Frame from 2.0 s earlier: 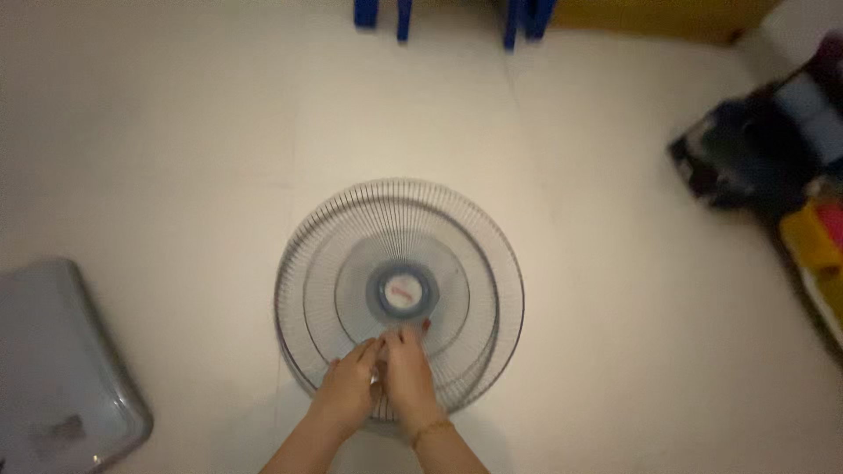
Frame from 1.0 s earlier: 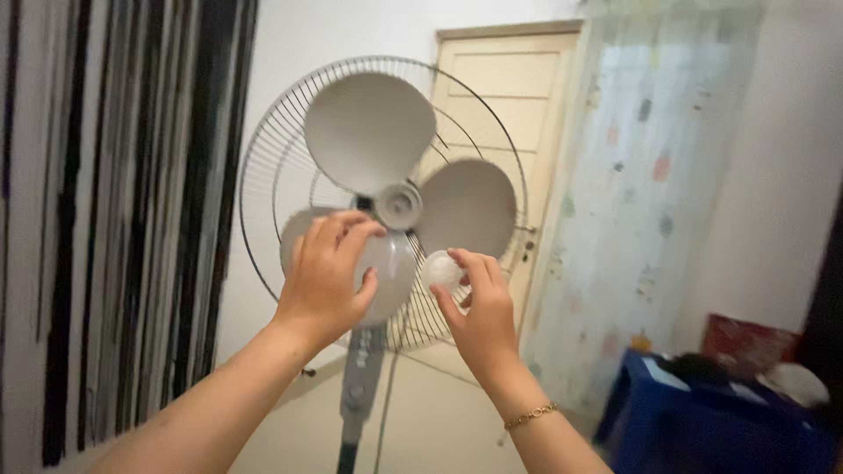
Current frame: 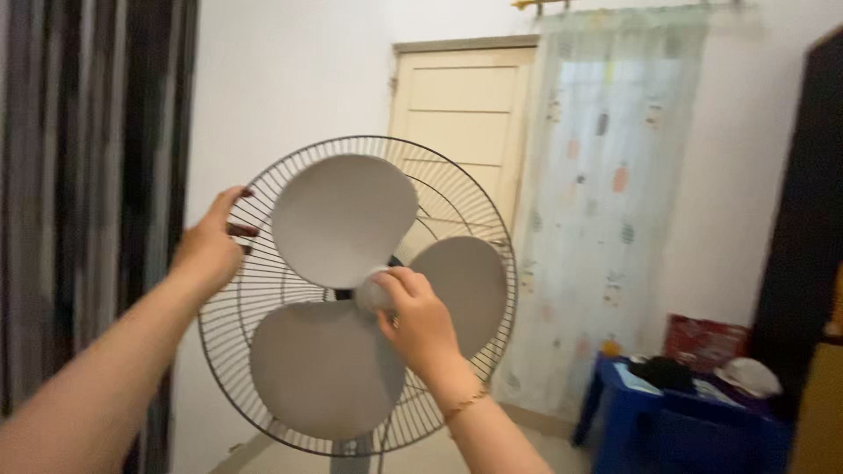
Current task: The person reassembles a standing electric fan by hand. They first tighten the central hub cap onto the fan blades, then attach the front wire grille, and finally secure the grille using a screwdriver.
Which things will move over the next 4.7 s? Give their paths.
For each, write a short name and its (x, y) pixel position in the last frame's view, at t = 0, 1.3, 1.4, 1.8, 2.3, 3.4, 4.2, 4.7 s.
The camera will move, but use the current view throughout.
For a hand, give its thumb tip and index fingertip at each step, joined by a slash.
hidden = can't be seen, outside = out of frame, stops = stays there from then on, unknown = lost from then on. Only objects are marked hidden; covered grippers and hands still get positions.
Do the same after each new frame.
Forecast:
left hand: (224, 257)/(250, 194) (234, 233)/(222, 169) (266, 245)/(253, 203) (334, 313)/(337, 236) (352, 335)/(345, 275) (347, 342)/(347, 280) stops
right hand: (381, 313)/(377, 280) (380, 318)/(370, 281) (379, 312)/(384, 277) (371, 315)/(381, 283) (366, 307)/(387, 267) (363, 303)/(392, 278) (363, 332)/(366, 300) (355, 311)/(368, 289)

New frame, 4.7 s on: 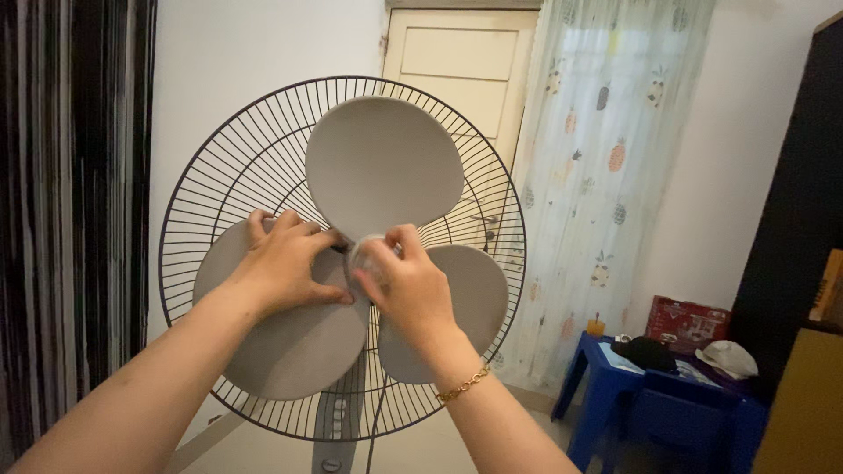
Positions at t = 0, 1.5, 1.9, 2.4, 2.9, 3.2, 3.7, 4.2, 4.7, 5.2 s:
left hand: (347, 311)/(348, 244) (344, 307)/(338, 244) (343, 305)/(334, 245) (344, 306)/(330, 247) (342, 306)/(337, 241) stops
right hand: (355, 275)/(369, 251) (365, 260)/(396, 254) (375, 289)/(365, 256) (351, 286)/(355, 255) (357, 275)/(357, 249) (363, 270)/(394, 256) (365, 271)/(397, 255) (366, 281)/(376, 247) (364, 288)/(366, 250) (357, 292)/(360, 256)

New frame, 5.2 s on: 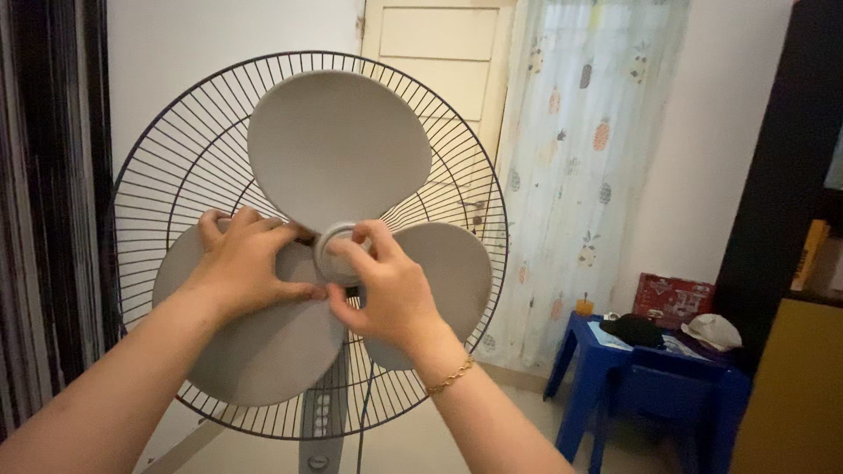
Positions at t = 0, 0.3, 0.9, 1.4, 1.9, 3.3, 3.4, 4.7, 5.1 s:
right hand: (333, 289)/(334, 252) (335, 256)/(370, 245) (341, 261)/(372, 243) (340, 268)/(353, 232) (346, 286)/(339, 249) (337, 256)/(365, 237) (338, 253)/(374, 246) (340, 273)/(345, 237) (336, 271)/(359, 230)

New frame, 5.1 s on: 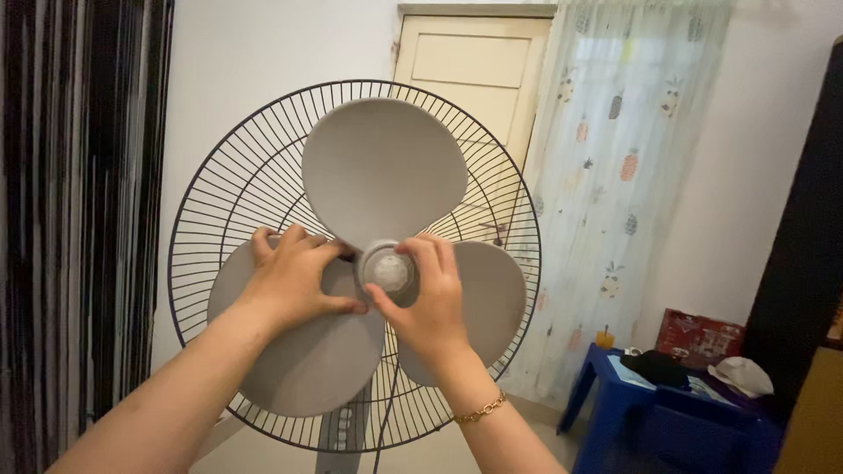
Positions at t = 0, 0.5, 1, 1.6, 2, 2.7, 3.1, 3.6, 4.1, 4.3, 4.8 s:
right hand: (377, 286)/(403, 249) (385, 285)/(407, 248) (386, 291)/(392, 247) (382, 285)/(404, 249) (385, 294)/(389, 246) (376, 281)/(403, 256) (388, 284)/(409, 242) (387, 285)/(400, 245) (379, 291)/(376, 260) (372, 279)/(390, 257) (375, 273)/(397, 255)

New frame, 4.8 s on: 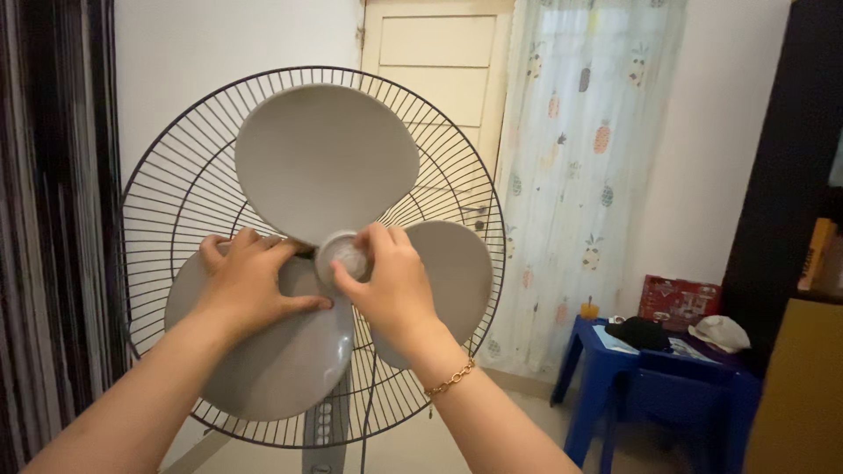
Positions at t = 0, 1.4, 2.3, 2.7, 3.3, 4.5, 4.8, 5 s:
right hand: (338, 266)/(359, 246) (353, 280)/(322, 260) (335, 279)/(360, 248) (358, 283)/(329, 249) (349, 284)/(335, 239) (339, 285)/(356, 245) (333, 277)/(351, 251) (339, 278)/(335, 248)

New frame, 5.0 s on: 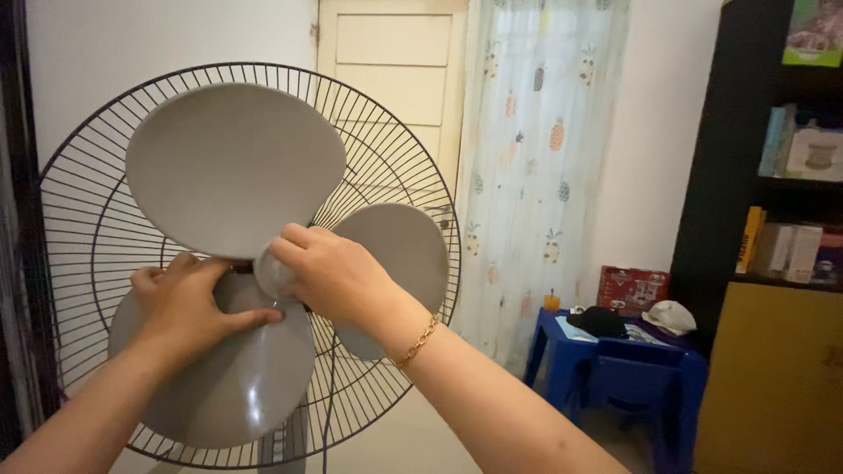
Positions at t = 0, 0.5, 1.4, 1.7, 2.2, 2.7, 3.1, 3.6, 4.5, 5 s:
small translucent white hub cap: (278, 270) (278, 266) (278, 270) (277, 264) (266, 227) hidden hidden hidden hidden hidden
grey three-blade fan propeller: (283, 271) (282, 269) (281, 271) (279, 266) (267, 231) hidden hidden hidden hidden hidden
left hand: (276, 324)/(249, 267) (272, 323)/(247, 263) (276, 330)/(244, 270) (255, 317)/(221, 263) outside/(401, 452) outside outside outside outside outside
right hand: (287, 288)/(281, 256) (271, 287)/(283, 249) (268, 294)/(284, 258) (283, 303)/(283, 245) (507, 449)/(497, 397) outside outside outside outside outside

